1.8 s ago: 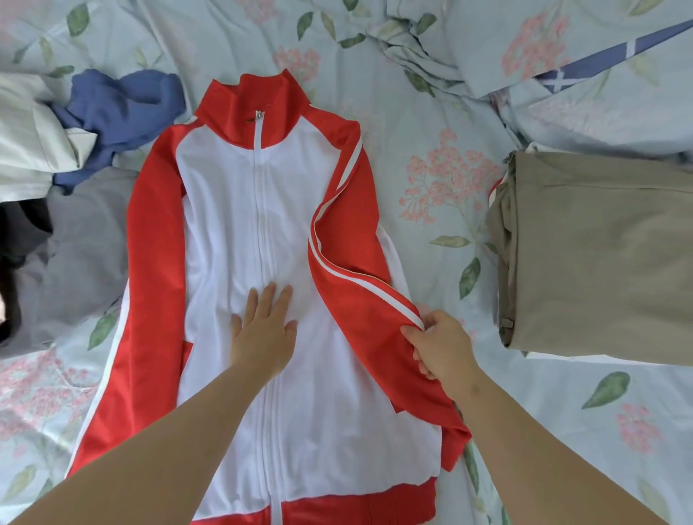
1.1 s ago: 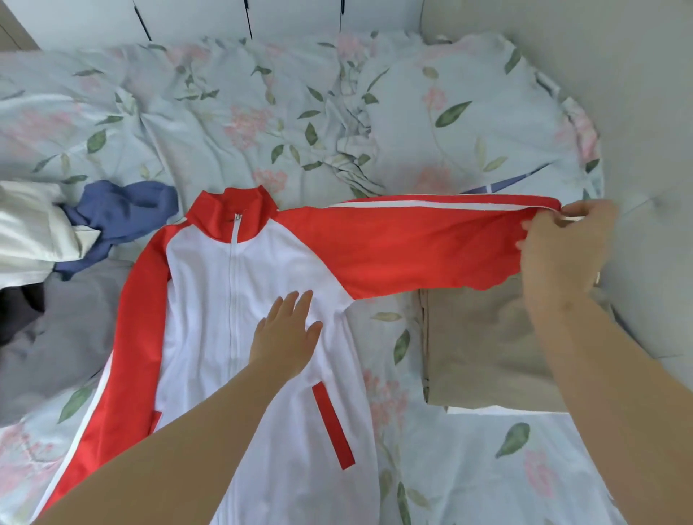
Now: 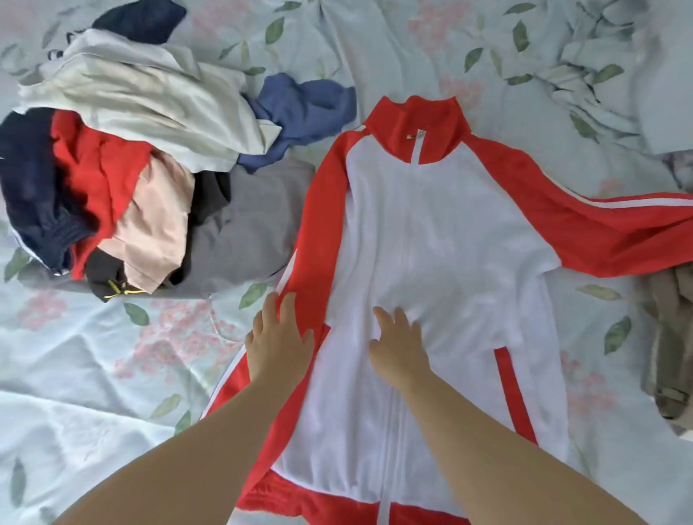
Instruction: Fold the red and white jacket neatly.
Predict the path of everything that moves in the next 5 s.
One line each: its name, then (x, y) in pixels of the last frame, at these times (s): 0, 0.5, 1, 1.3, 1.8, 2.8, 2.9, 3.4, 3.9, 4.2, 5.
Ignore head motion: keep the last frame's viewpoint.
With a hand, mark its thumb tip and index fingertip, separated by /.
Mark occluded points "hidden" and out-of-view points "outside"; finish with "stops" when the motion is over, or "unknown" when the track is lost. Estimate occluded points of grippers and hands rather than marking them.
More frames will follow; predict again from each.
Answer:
red and white jacket: (417, 298) (414, 294) (409, 298) (408, 295) (395, 293) (408, 310) (408, 311) (400, 320) (406, 327) (406, 363) (403, 332)
left hand: (308, 327)/(289, 289) (219, 255)/(222, 245) (230, 297)/(187, 275) (197, 283)/(197, 279) (139, 235)/(137, 248) (296, 455)/(277, 413) (290, 471)/(285, 431) (237, 463)/(265, 451) (321, 498)/(306, 499) outside (232, 329)/(227, 319)
right hand: (378, 339)/(375, 302) (361, 348)/(366, 304) (358, 355)/(366, 304) (358, 355)/(366, 303) (355, 359)/(367, 304) outside/(390, 465) outside/(394, 466) (489, 510)/(553, 492) outside outside (336, 306)/(349, 266)

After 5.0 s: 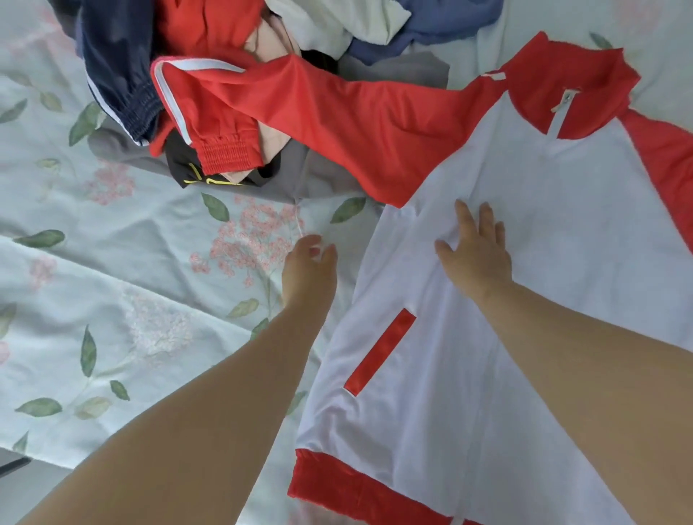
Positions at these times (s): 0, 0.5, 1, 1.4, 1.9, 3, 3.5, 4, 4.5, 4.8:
red and white jacket: (514, 281) (506, 237) (502, 243) (545, 278) (538, 332) (521, 297) (528, 292) (521, 290) (506, 289) (512, 289)
left hand: (327, 243)/(317, 232) (213, 107)/(160, 118) (156, 96)/(176, 113) (276, 48)/(286, 71) outside (525, 198)/(531, 193) (544, 182)/(536, 185) (503, 112)/(489, 115) (572, 241)/(576, 200) (628, 188)/(595, 165)
right hand: (439, 240)/(460, 200) (429, 241)/(451, 202) (427, 238)/(452, 195) (492, 227)/(498, 220) outside outside outside outside outside outside

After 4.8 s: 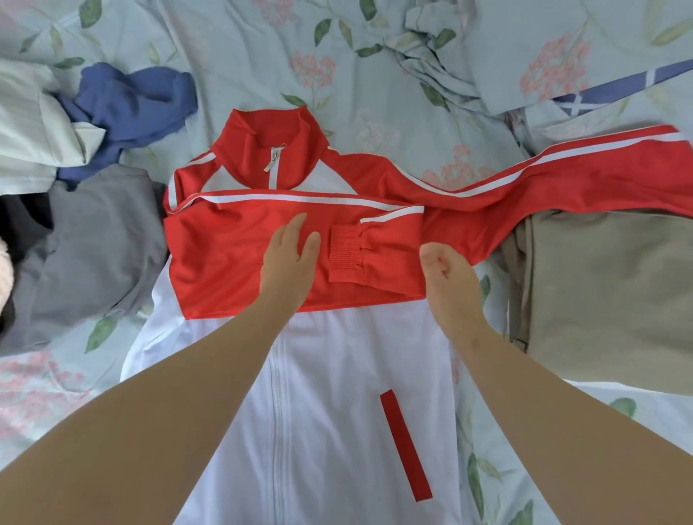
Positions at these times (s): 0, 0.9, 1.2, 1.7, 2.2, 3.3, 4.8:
red and white jacket: (298, 336) (300, 329) (299, 331) (282, 333) (278, 348) (267, 337) (279, 320)
left hand: (316, 229)/(302, 211) (279, 215)/(304, 221) (334, 248)/(315, 205) (172, 232)/(220, 218) (195, 298)/(181, 257) (197, 207)/(210, 216) (262, 247)/(243, 210)
right hand: (423, 247)/(416, 245) (365, 289)/(359, 277) (407, 231)/(408, 235) (288, 246)/(265, 240) (343, 257)/(329, 236) (313, 261)/(322, 225) (307, 205)/(316, 211)

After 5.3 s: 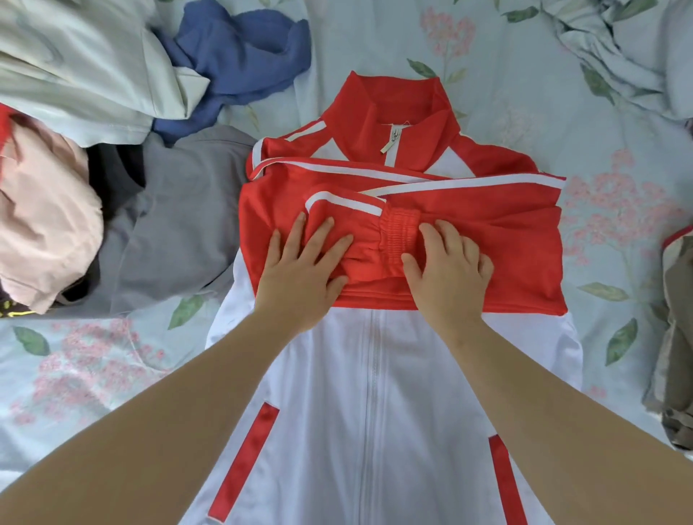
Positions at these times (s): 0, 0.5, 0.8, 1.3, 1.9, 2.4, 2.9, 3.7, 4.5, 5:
red and white jacket: (384, 336) (386, 347) (378, 363) (379, 376) (389, 381) (405, 346) (406, 213) (424, 280) (450, 465) (446, 440)
left hand: (344, 274)/(345, 240) (336, 415)/(337, 373) outside outside (274, 491)/(290, 474) (284, 360)/(289, 356) (368, 273)/(362, 189) (365, 376)/(372, 363) (412, 481)/(409, 415) (415, 363)/(430, 321)
right hand: (411, 253)/(425, 231) (414, 414)/(417, 372) outside outside outside (493, 420)/(507, 404) (438, 263)/(462, 186) (480, 388)/(454, 350) outside outside

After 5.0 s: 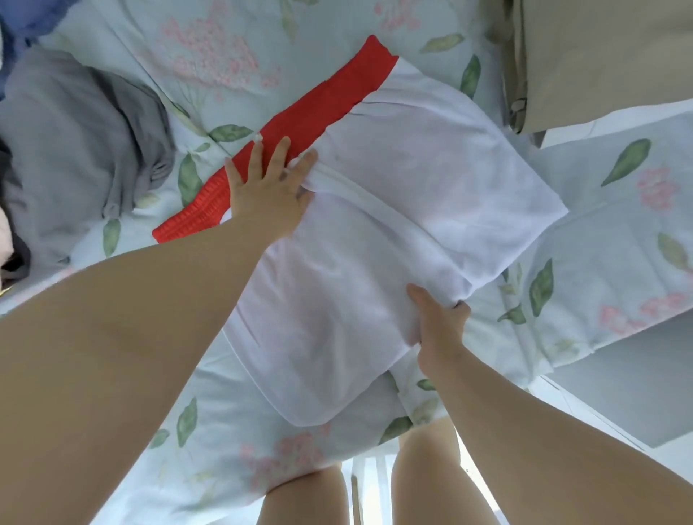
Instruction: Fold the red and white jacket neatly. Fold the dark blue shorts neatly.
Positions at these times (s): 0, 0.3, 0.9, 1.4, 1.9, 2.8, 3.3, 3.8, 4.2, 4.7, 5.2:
red and white jacket: (363, 233) (368, 227) (373, 238) (344, 220) (305, 199) (363, 331) (347, 285) (512, 139) outside outside outside
left hand: (311, 186)/(310, 148) (291, 166)/(256, 107) (298, 200)/(287, 195) (206, 216)/(218, 169) outside/(25, 343) (275, 440)/(257, 443) (187, 471)/(169, 445) (549, 122)/(492, 108) outside unknown
right hand: (409, 284)/(440, 292) (402, 278)/(430, 285) (399, 299)/(408, 296) (446, 233)/(439, 227) (460, 186)/(440, 194) (399, 358)/(439, 337) (449, 375)/(457, 349) outside outside unknown

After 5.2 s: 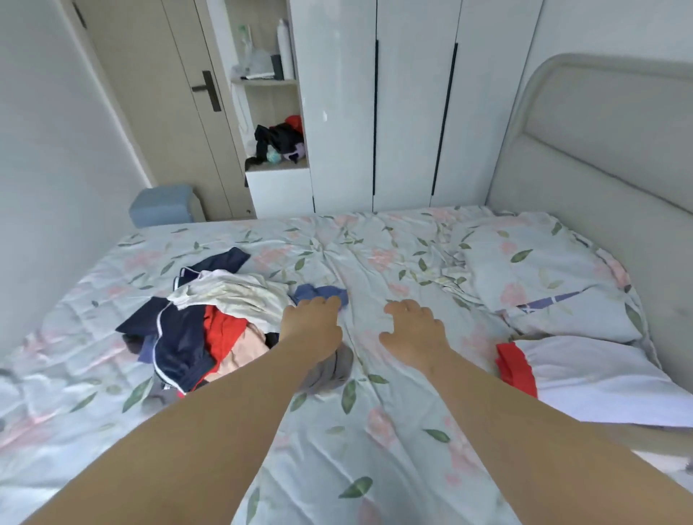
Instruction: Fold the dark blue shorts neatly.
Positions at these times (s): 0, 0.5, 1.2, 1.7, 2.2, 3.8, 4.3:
dark blue pants with white stripes: (182, 336) (182, 336) (182, 336) (182, 336) (173, 315) (62, 147) (203, 376)
left hand: (334, 319)/(334, 304) (236, 358)/(239, 332) (164, 389)/(173, 375) (193, 368)/(212, 340) (185, 331)/(184, 330) unknown
right hand: (384, 329)/(385, 305) (287, 357)/(291, 335) (214, 386)/(224, 372) (222, 373)/(228, 366) (221, 367)/(230, 359) outside (202, 326)/(209, 327)

